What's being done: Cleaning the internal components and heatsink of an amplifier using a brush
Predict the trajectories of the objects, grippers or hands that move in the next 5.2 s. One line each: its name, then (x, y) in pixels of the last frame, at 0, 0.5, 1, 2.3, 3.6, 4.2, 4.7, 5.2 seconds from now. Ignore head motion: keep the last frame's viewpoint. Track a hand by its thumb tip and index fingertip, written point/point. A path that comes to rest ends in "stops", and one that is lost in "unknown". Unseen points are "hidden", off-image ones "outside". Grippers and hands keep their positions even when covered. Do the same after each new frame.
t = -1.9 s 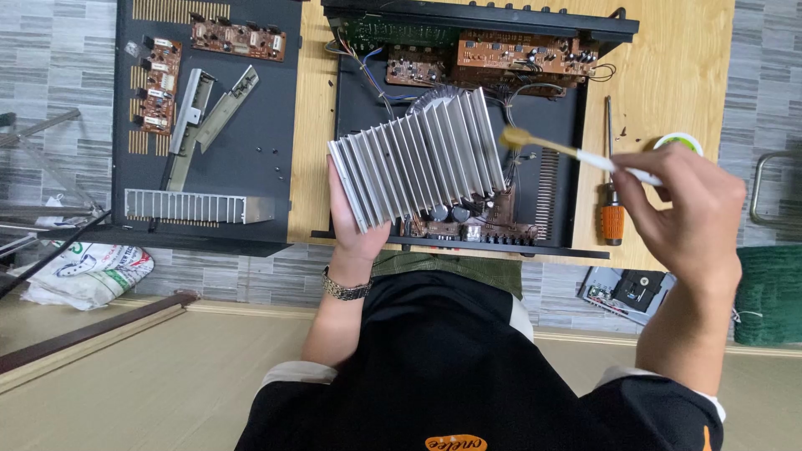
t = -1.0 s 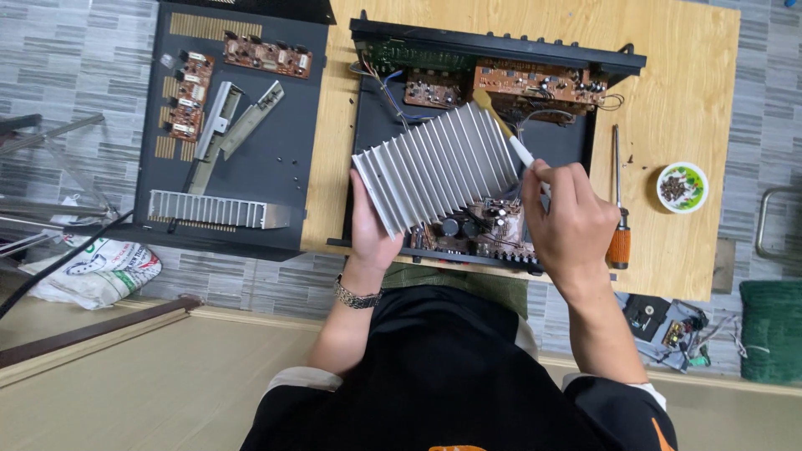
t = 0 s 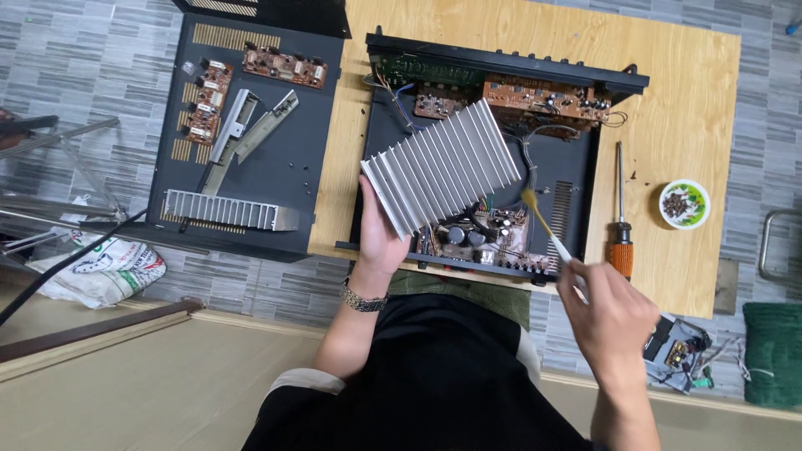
large silver finned heatsink: (441, 167) (442, 173) (457, 194) (482, 134) (477, 136) (478, 137) (477, 137) (474, 142)
white and yellow brush: (558, 244) (588, 215) (582, 171) (573, 119) (546, 117) (540, 117) stops
left hand: (362, 180)/(399, 157) (359, 179)/(405, 154) (371, 184)/(426, 175) (424, 112)/(422, 108) (425, 119)/(424, 127) (420, 115)/(420, 116) (421, 119)/(418, 116) (418, 122)/(412, 111)
right hand: (568, 258)/(578, 275) (602, 245)/(599, 230) (560, 198)/(548, 199) (541, 150)/(562, 153) (526, 153)/(544, 161) (526, 153)/(542, 165) (528, 158)/(543, 165) (527, 165)/(543, 168)

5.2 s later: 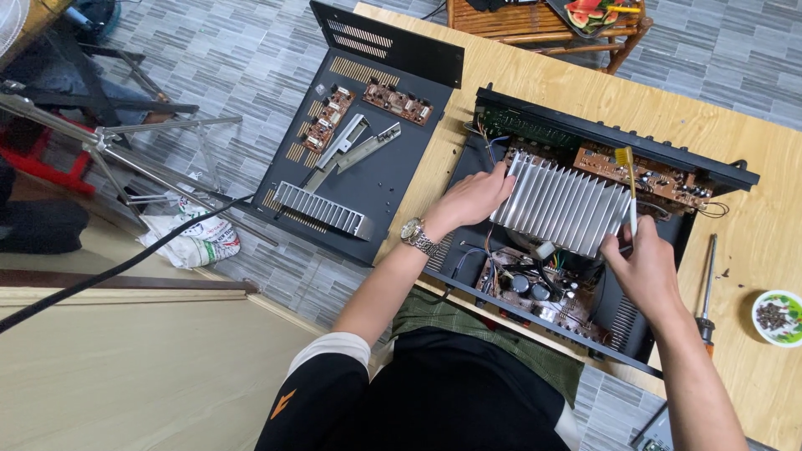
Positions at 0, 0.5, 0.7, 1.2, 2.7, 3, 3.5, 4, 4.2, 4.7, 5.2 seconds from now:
white and yellow brush: (633, 200) (630, 202) (630, 200) (633, 200) (570, 241) (603, 271) (585, 205) (565, 275) (569, 251) (545, 259) (536, 214)
left hand: (512, 176)/(506, 165) (514, 176)/(512, 154) (513, 176)/(516, 148) (514, 174)/(512, 149) (506, 248)/(517, 226) (503, 245)/(515, 223) (504, 248)/(514, 221) (493, 243)/(505, 221) (491, 252)/(504, 225) (493, 252)/(505, 231) (487, 248)/(505, 235)
right hand: (610, 239)/(628, 246) (609, 239)/(625, 245) (610, 237)/(625, 246) (612, 228)/(627, 244) (587, 274)/(575, 249) (624, 303)/(616, 274) (594, 235)/(587, 217) (575, 320)/(565, 289) (561, 305)/(568, 270) (536, 301)/(539, 269) (528, 253)/(532, 218)

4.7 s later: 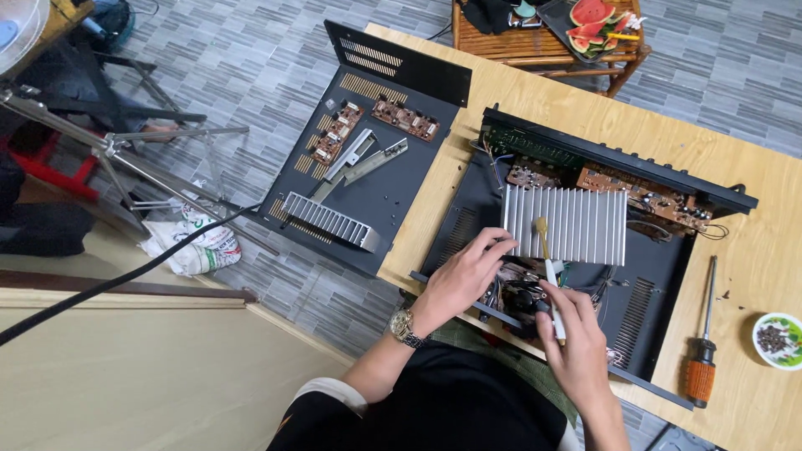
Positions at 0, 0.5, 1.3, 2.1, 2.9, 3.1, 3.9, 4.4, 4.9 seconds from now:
white and yellow brush: (550, 273) (542, 229) (538, 257) (535, 228) (533, 231) (533, 231) (543, 269) (556, 302) (548, 296)
left hand: (499, 265)/(512, 245) (493, 260)/(511, 248) (500, 258)/(520, 248) (501, 258)/(522, 249) (499, 259)/(522, 249) (501, 259)/(521, 248) (503, 261)/(522, 254) (509, 263)/(531, 255) (509, 265)/(532, 256)
right hand: (541, 314)/(544, 283) (534, 266)/(538, 232) (536, 305)/(537, 267) (533, 272)/(531, 241) (538, 281)/(533, 249) (538, 282)/(531, 249) (554, 315)/(540, 286) (567, 342)/(555, 321) (558, 334)/(547, 314)

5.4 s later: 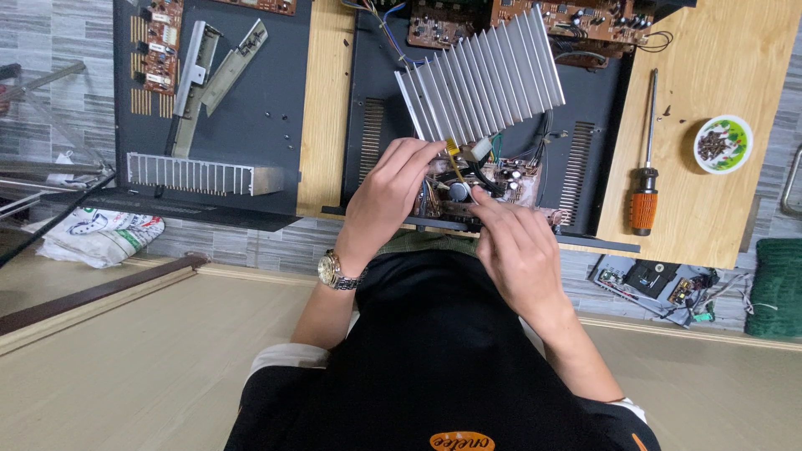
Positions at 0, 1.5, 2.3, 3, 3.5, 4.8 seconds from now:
white and yellow brush: (470, 189) (476, 191) (462, 169) (460, 171) (451, 140) (459, 158)
right hand: (487, 222)/(471, 206) (486, 231)/(479, 203) (466, 209)/(463, 181) (495, 219)/(474, 203) (470, 193)/(458, 168) (490, 217)/(473, 191)

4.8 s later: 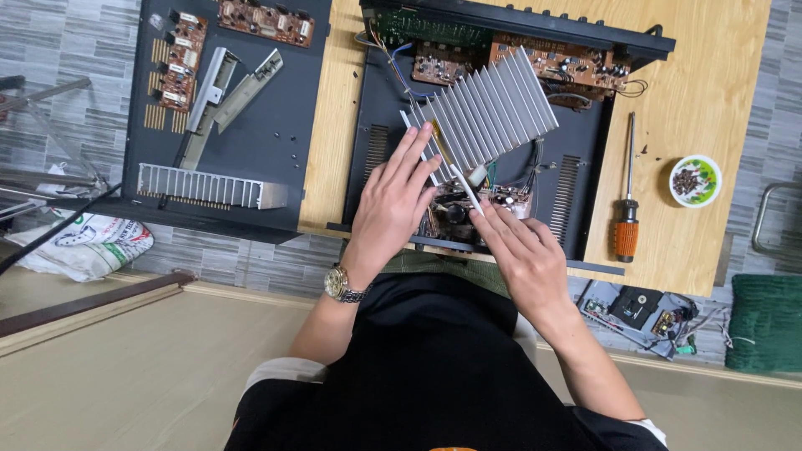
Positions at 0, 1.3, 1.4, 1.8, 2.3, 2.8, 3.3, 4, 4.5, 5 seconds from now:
white and yellow brush: (462, 180) (468, 188) (467, 188) (473, 199) (477, 211) (478, 213) (479, 233) (499, 222) (489, 222) (471, 213)
left hand: (434, 189)/(441, 162) (443, 183)/(443, 159) (442, 182)/(443, 154) (443, 186)/(451, 148) (441, 185)/(449, 147) (443, 186)/(452, 145) (433, 191)/(444, 150) (423, 188)/(438, 145) stops
right hand: (490, 236)/(475, 211) (467, 236)/(466, 209) (467, 237)/(468, 209) (471, 244)/(472, 219) (477, 256)/(476, 232) (475, 258)/(474, 238) (469, 262)/(469, 242) (502, 231)/(504, 229) (492, 230)/(496, 218) (462, 228)/(466, 210)

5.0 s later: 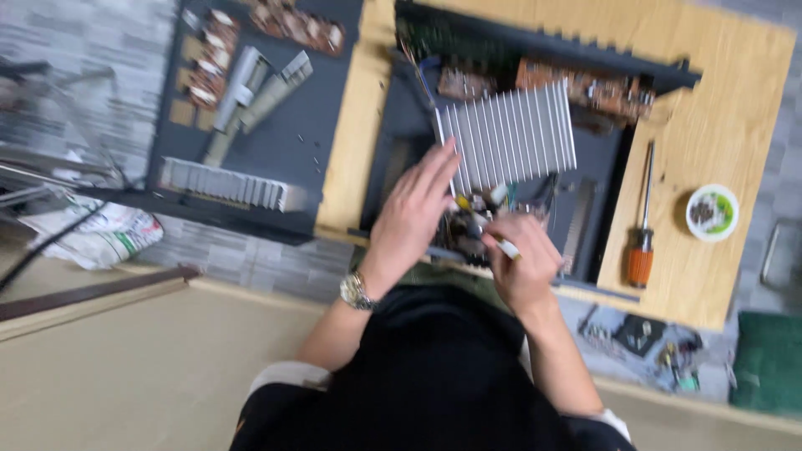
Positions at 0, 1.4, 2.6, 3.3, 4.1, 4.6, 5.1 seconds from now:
white and yellow brush: (490, 228) (488, 222) (490, 215) (506, 209) (471, 159) (462, 167) (462, 159)
left hand: (449, 196)/(462, 155) (451, 208)/(454, 170) (451, 204)/(452, 171) (452, 207)/(446, 172) (451, 200)/(449, 159) (444, 204)/(444, 161) (447, 206)/(442, 162)
right hand: (480, 241)/(484, 224) (482, 220)/(483, 216) (483, 214)/(484, 209) (526, 234)/(508, 236) (480, 193)/(476, 170) (461, 203)/(460, 182) (483, 203)/(471, 174)

